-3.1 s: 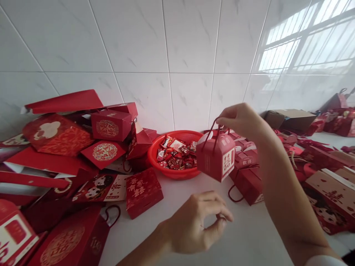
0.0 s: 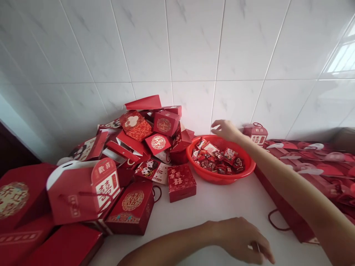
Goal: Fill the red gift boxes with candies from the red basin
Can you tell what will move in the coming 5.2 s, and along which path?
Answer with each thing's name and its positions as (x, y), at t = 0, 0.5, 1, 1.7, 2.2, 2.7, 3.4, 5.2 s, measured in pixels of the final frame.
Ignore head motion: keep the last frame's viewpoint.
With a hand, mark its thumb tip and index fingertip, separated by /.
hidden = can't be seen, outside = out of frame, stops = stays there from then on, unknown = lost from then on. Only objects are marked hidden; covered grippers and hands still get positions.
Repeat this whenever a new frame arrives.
red gift box with gold emblem and cord handles: (132, 207) (132, 208) (192, 181) (222, 203) (223, 211) (226, 216) (231, 213) (220, 206)
right hand: (213, 132)/(211, 130) (142, 187)/(153, 187) (193, 162)/(197, 164) (214, 216)/(213, 217) (220, 233)/(216, 217) (249, 228)/(234, 220) (235, 225)/(234, 198) (221, 151)/(220, 152)

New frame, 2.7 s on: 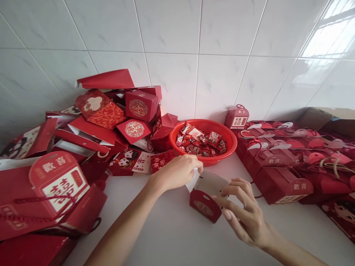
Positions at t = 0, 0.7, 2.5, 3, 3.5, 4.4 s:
red gift box with gold emblem and cord handles: (207, 198) (212, 194) (203, 188) stops
left hand: (189, 168)/(202, 175) (210, 225)/(216, 170) unknown
right hand: (228, 206)/(215, 201) (216, 204)/(216, 180) (204, 136)/(204, 136) (203, 136)/(200, 135) (206, 132)/(207, 131) (207, 126)/(209, 127)

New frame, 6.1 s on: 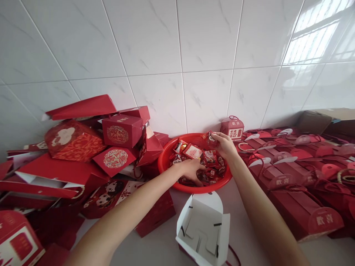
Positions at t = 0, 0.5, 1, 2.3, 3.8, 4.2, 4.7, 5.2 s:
red gift box with gold emblem and cord handles: (202, 231) (202, 231) (202, 231) (202, 231) (202, 231) (202, 231) (204, 239) (196, 242)
red candy packet with white pattern: hidden hidden hidden (191, 159) (198, 167) (197, 253) outside outside
bunch of dark red wrapped candies: (212, 140) (212, 140) (213, 140) (213, 140) (210, 139) (207, 185) (189, 244) (189, 244)
left hand: (201, 186)/(206, 174) (193, 157)/(189, 160) (193, 153)/(191, 157) (184, 162)/(193, 160) (193, 163)/(198, 160) (192, 215)/(198, 214) (186, 245)/(192, 221) outside/(181, 228)
right hand: (209, 134)/(212, 134) (209, 135)/(213, 135) (210, 135)/(213, 135) (211, 135)/(212, 134) (205, 135)/(207, 135) (201, 187)/(195, 186) (196, 218)/(191, 221) (205, 208)/(208, 198)

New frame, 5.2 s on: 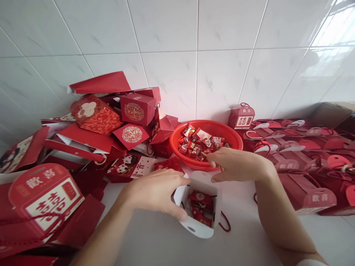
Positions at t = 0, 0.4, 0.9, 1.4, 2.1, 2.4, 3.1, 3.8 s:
red gift box with gold emblem and cord handles: (200, 206) (201, 205) (207, 204) (198, 205) (199, 201) (198, 204) (196, 218) (196, 219)
left hand: (188, 222)/(190, 192) (189, 216)/(187, 192) (200, 214)/(210, 205) (198, 212)/(206, 203) (194, 221)/(201, 232) (186, 198)/(183, 200) (184, 209)/(191, 191) (189, 225)/(193, 207)
right hand: (212, 179)/(215, 172) (206, 191)/(207, 181) (208, 168)/(209, 173) (202, 174)/(199, 175) (198, 188)/(194, 172) (203, 186)/(200, 178) (208, 197)/(213, 193) (224, 228)/(216, 220)

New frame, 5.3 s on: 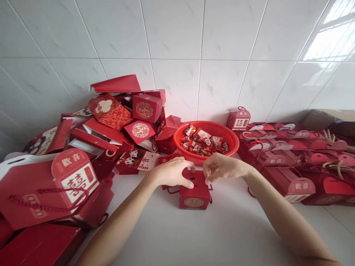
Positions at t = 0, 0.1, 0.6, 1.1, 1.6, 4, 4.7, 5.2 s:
red gift box with gold emblem and cord handles: (194, 191) (194, 190) (193, 190) (196, 188) (208, 189) hidden hidden hidden
left hand: (194, 188)/(193, 174) (194, 188)/(193, 174) (193, 188)/(192, 172) (201, 173)/(204, 159) (214, 178)/(214, 142) (152, 130)/(151, 123) (158, 119)/(139, 100) (156, 110)/(130, 91)
right hand: (204, 186)/(208, 180) (204, 186)/(212, 180) (208, 184)/(206, 175) (212, 160)/(208, 155) (203, 162)/(199, 150) unknown

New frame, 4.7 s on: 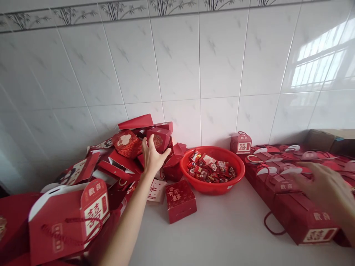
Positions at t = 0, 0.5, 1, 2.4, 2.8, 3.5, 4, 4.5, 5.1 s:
dark red gift box with round gold emblem: (159, 140) (160, 137) (208, 149) (214, 174) (209, 162) (209, 162) (208, 162) (209, 159) (212, 159)
left hand: (168, 149)/(153, 134) (167, 141)/(147, 128) (198, 150)/(188, 137) (210, 193)/(212, 149) (209, 176)/(204, 145) (210, 175)/(201, 144) (214, 180)/(199, 145) (192, 151)/(190, 143) (193, 153)/(195, 154)
right hand: (289, 170)/(293, 167) (260, 183)/(257, 179) (247, 173)/(245, 161) (218, 164)/(209, 147) (214, 161)/(210, 145) (212, 159)/(205, 149) (214, 161)/(206, 147) (220, 157)/(210, 145) (232, 156)/(214, 147)

